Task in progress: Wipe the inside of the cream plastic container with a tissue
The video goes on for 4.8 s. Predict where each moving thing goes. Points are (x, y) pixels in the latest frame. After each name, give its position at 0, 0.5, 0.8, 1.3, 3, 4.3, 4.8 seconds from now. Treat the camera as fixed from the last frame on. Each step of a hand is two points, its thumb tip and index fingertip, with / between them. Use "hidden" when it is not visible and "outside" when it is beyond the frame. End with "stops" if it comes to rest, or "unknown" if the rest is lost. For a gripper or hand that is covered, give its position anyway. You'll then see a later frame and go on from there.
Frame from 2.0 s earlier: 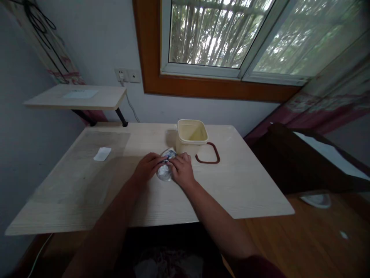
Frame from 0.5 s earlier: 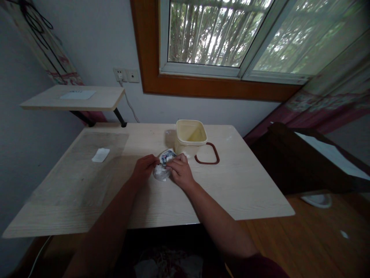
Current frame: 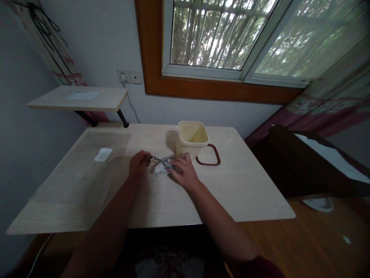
cream plastic container: (192, 138) (192, 138) (192, 138) (192, 138) (171, 140) (165, 141) (165, 141)
clear plastic bag with trash: (164, 164) (202, 171) (248, 159) (224, 146) (230, 152) stops
white tissue: (103, 154) (103, 154) (103, 154) (103, 154) (103, 154) (105, 154) (116, 154)
left hand: (149, 155)/(151, 159) (159, 160)/(163, 158) (161, 161)/(164, 160) (162, 162)/(165, 162) (161, 162)/(158, 146) (106, 163)/(101, 160) (110, 157)/(109, 156)
right hand: (167, 169)/(167, 165) (207, 171)/(205, 168) (250, 150)/(249, 149) (223, 146)/(225, 140) (183, 156)/(182, 143) (186, 157)/(181, 151) (186, 158)/(181, 151)

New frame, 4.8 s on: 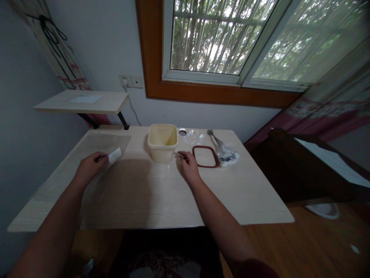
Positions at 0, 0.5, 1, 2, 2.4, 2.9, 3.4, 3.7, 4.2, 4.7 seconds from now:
white tissue: (114, 155) (148, 170) (166, 168) (164, 170) (166, 168) (170, 165) (169, 166) (168, 166) (167, 166) (165, 165)
left hand: (109, 158)/(109, 157) (141, 167)/(143, 169) (158, 167)/(158, 167) (159, 169)/(158, 169) (146, 157)/(148, 159) (146, 135)/(144, 134) (153, 142)/(149, 139) (155, 148)/(150, 145) (151, 148)/(147, 146) (150, 148)/(146, 145)
right hand: (183, 159)/(178, 153) (177, 161)/(172, 160) (171, 167)/(169, 168) (170, 168)/(168, 167) (171, 166)/(170, 167) (176, 163)/(175, 164) (174, 165)/(173, 165) stops

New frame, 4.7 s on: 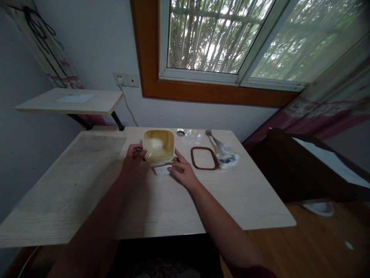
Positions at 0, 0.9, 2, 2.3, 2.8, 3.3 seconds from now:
white tissue: (162, 171) (161, 173) (167, 170) (174, 171) (160, 161) (154, 163)
left hand: (146, 151)/(142, 148) (143, 152)/(142, 153) (144, 155)/(144, 161) (146, 156)/(145, 162) (147, 158)/(146, 162) (149, 159)/(147, 164)
right hand: (169, 169)/(168, 170) (167, 172)/(166, 171) (173, 169)/(171, 168) (180, 172)/(177, 170) (165, 172)/(163, 164) (150, 180)/(155, 164)

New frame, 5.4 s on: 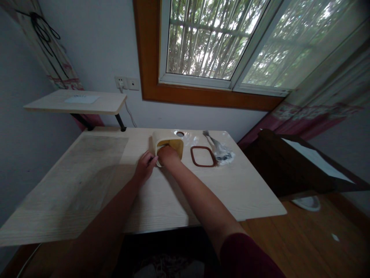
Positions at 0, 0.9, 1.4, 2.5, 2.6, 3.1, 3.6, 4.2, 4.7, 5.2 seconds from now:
white tissue: hidden hidden hidden hidden hidden (157, 154) (159, 159) (160, 160) (163, 160) (170, 157)
right hand: (161, 155)/(163, 154) (161, 150)/(165, 143) unknown

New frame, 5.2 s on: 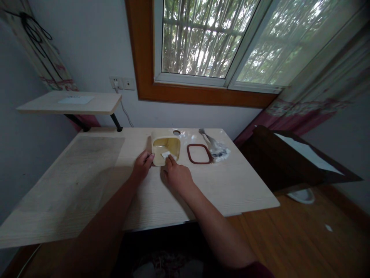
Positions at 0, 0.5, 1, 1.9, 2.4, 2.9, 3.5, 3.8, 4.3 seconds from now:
white tissue: (166, 154) (168, 155) (167, 156) (158, 161) (158, 161) (159, 154) (156, 152) stops
right hand: (165, 172)/(167, 158) (167, 172)/(168, 159) (166, 175)/(168, 159) (160, 178)/(161, 162) (160, 177)/(161, 162) (162, 167)/(161, 158) (160, 161)/(159, 153) stops

